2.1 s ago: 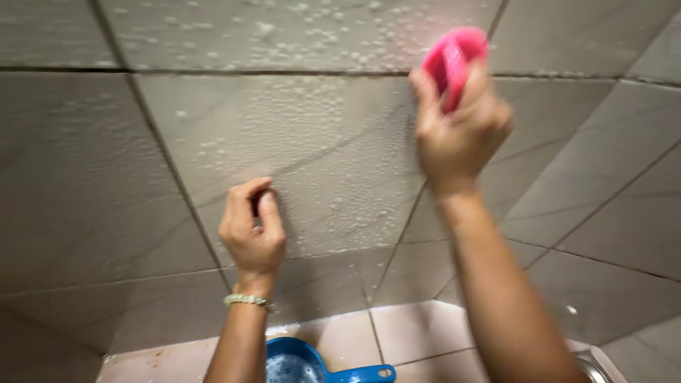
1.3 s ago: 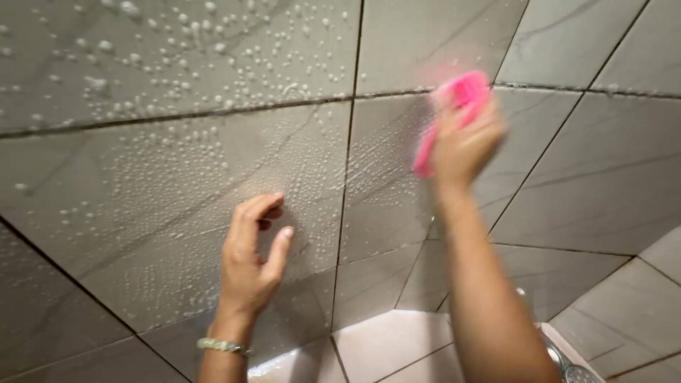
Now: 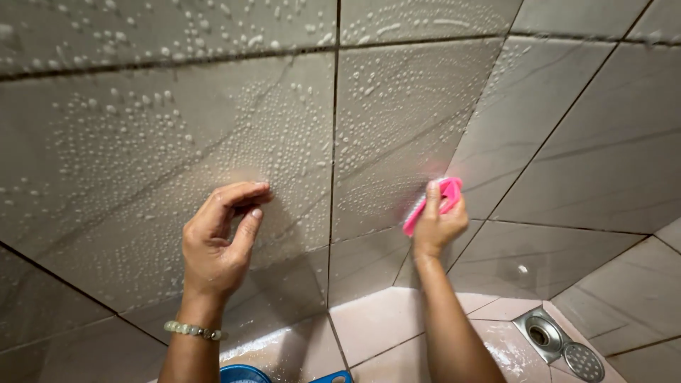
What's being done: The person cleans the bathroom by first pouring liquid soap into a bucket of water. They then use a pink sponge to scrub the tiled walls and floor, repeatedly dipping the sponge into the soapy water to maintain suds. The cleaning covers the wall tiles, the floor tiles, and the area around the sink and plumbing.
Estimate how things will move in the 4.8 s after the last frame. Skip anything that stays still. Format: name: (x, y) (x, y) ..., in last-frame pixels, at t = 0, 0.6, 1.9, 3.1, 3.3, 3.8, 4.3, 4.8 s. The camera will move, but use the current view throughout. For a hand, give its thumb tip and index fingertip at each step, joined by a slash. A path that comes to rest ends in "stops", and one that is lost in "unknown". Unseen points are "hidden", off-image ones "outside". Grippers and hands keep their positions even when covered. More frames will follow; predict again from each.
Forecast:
pink scrub brush: (434, 204) (387, 198) (294, 377) (165, 245) (214, 308) (194, 312) (168, 282) (194, 204)
left hand: (258, 210)/(261, 189) (243, 208)/(248, 187) (179, 214)/(181, 202) (6, 243)/outside outside outside (3, 242)/outside (60, 221)/(63, 218)
right hand: (433, 181)/(436, 187) (360, 196)/(378, 213) outside (134, 290)/(137, 287) (203, 337)/(207, 330) (178, 344)/(181, 336) (146, 322)/(147, 317) (168, 232)/(178, 237)

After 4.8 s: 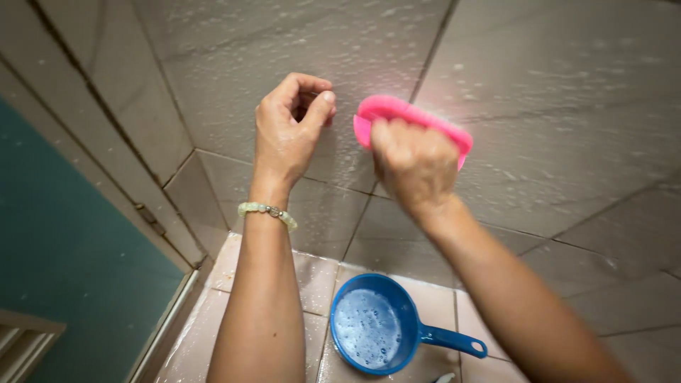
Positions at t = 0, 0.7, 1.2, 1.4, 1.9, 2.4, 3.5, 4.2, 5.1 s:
pink scrub brush: (412, 130) (485, 149) (454, 164) (457, 165) (347, 222) (294, 230) (437, 175) (481, 201) outside
left hand: (331, 96)/(330, 95) (413, 115)/(410, 116) (406, 123)/(404, 124) (386, 107)/(386, 110) (346, 77)/(349, 83) (300, 77)/(308, 83) (311, 70)/(312, 87) (353, 88)/(349, 100) (454, 126)/(450, 134)
right hand: (378, 143)/(385, 151) (450, 132)/(474, 144) (418, 151)/(441, 169) (414, 167)/(437, 189) (324, 236)/(327, 235) (294, 237)/(294, 234) (414, 183)/(427, 194) (453, 189)/(469, 208) outside

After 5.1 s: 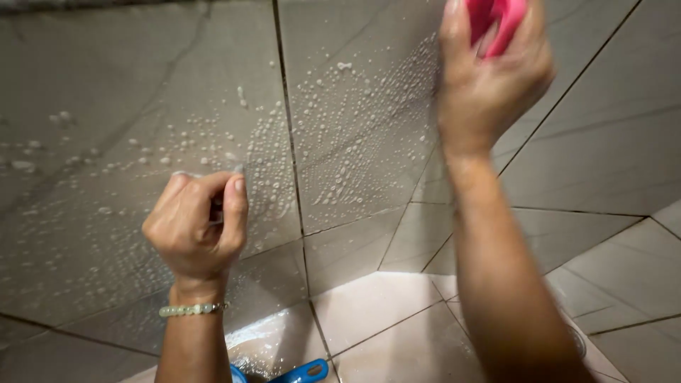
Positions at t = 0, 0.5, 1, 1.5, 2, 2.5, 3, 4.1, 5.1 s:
pink scrub brush: (492, 23) (460, 92) (558, 123) (395, 208) (408, 201) (375, 220) (358, 246) (333, 250) (346, 235)
left hand: (234, 170)/(235, 180) (277, 191)/(272, 192) (274, 204)/(272, 203) (246, 204)/(244, 205) (250, 212)/(247, 211) (286, 199)/(286, 201) (359, 262)/(362, 239) (334, 259)/(354, 230) (342, 250)/(356, 226)
right hand: (441, 20)/(461, 47) (440, 66)/(456, 69) (544, 70)/(551, 88) (393, 187)/(401, 187) (430, 171)/(429, 171) (395, 191)/(391, 192) (372, 233)/(358, 239) (386, 229)/(378, 225) (398, 226)/(381, 223)

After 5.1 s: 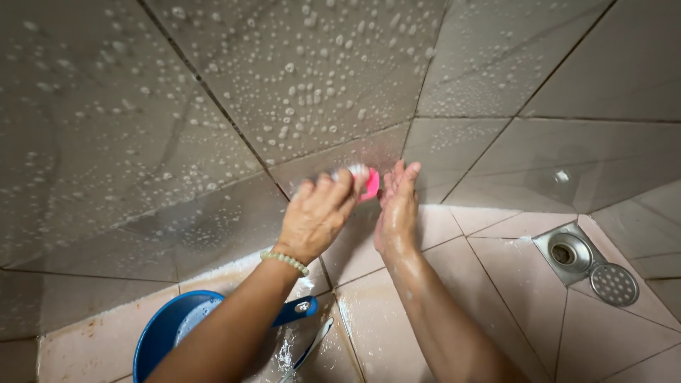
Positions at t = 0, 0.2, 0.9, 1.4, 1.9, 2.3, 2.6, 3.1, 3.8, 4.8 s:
pink scrub brush: (346, 185) (347, 184) (302, 220) (268, 230) (281, 197) (246, 205) (214, 241) (208, 240) (240, 215) (293, 193)
blue plastic water dipper: (189, 343) (189, 343) (189, 343) (189, 343) (189, 343) (189, 343) (189, 343) (213, 312) (237, 328) (251, 336)
left hand: (340, 204)/(359, 173) (338, 206)/(357, 173) (307, 225)/(327, 199) (273, 231)/(292, 207) (271, 211)/(292, 185) (230, 222)/(250, 197) (216, 247)/(237, 221) (208, 264)/(210, 229) (232, 233)/(230, 218) (287, 208)/(300, 194)
right hand: (420, 173)/(400, 166) (420, 174)/(396, 167) (411, 170)/(391, 164) (399, 170)/(395, 164) (364, 178)/(362, 175) (361, 177)/(363, 176) (357, 181)/(360, 180) (282, 285)/(302, 282) (301, 242)/(307, 251) (300, 313)/(324, 299)

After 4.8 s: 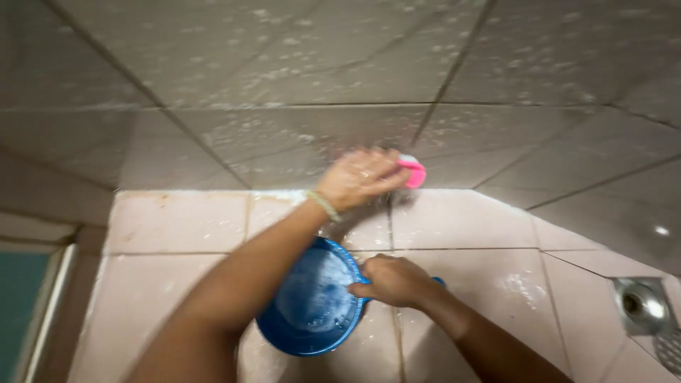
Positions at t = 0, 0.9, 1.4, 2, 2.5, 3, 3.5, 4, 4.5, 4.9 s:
pink scrub brush: (392, 173) (238, 287) (127, 252) (148, 200) (186, 195) (122, 267) (110, 357) (157, 242) (188, 269) (290, 241)
blue plastic water dipper: (311, 296) (221, 237) (203, 242) (223, 260) (229, 233) (207, 251) (201, 270) (223, 251) (244, 249) (257, 245)
left hand: (377, 186)/(399, 177) (223, 273)/(236, 262) (160, 251)/(124, 250) (163, 197)/(138, 202) (191, 209)/(178, 196) (145, 270)/(111, 275) (135, 348)/(102, 364) (181, 246)/(156, 248) (208, 265)/(175, 264) (292, 254)/(288, 221)
right hand: (351, 292)/(373, 288) (291, 265)/(322, 253) (279, 249)/(310, 267) (291, 267)/(316, 272) (299, 248)/(322, 258) (286, 265)/(311, 274) (283, 276)/(306, 280) (300, 263)/(323, 272) (312, 262)/(335, 272) (320, 269)/(340, 274)

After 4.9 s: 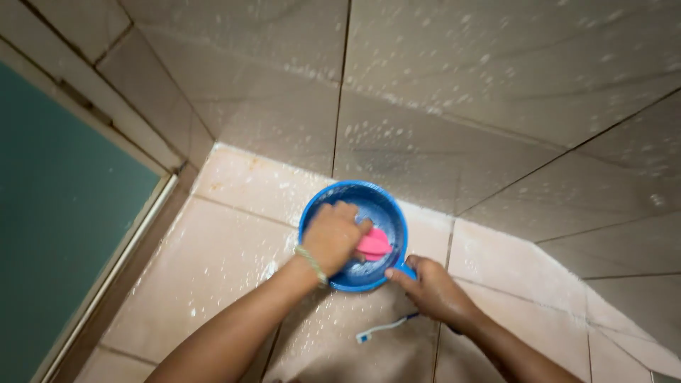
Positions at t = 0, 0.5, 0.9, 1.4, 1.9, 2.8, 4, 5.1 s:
pink scrub brush: (362, 242) (392, 98) (422, 166) (479, 161) (403, 149) (394, 159) (471, 236) (443, 246)
blue plastic water dipper: (352, 236) (356, 248) (344, 258) (341, 276) (326, 284) (332, 280) (320, 323) (320, 323)
left hand: (361, 253)/(364, 224) (393, 120)/(389, 74) (428, 153)/(464, 137) (473, 159)/(518, 145) (398, 146)/(414, 136) (375, 173)/(395, 139) (330, 195)/(325, 190) (409, 233)/(402, 221)
right hand: (388, 273)/(402, 283) (391, 285)/(403, 293) (376, 289)/(380, 290) (369, 299)/(383, 303) (395, 220)/(399, 211) (372, 287)/(377, 289) (447, 241)/(454, 247) (434, 252)/(445, 245)

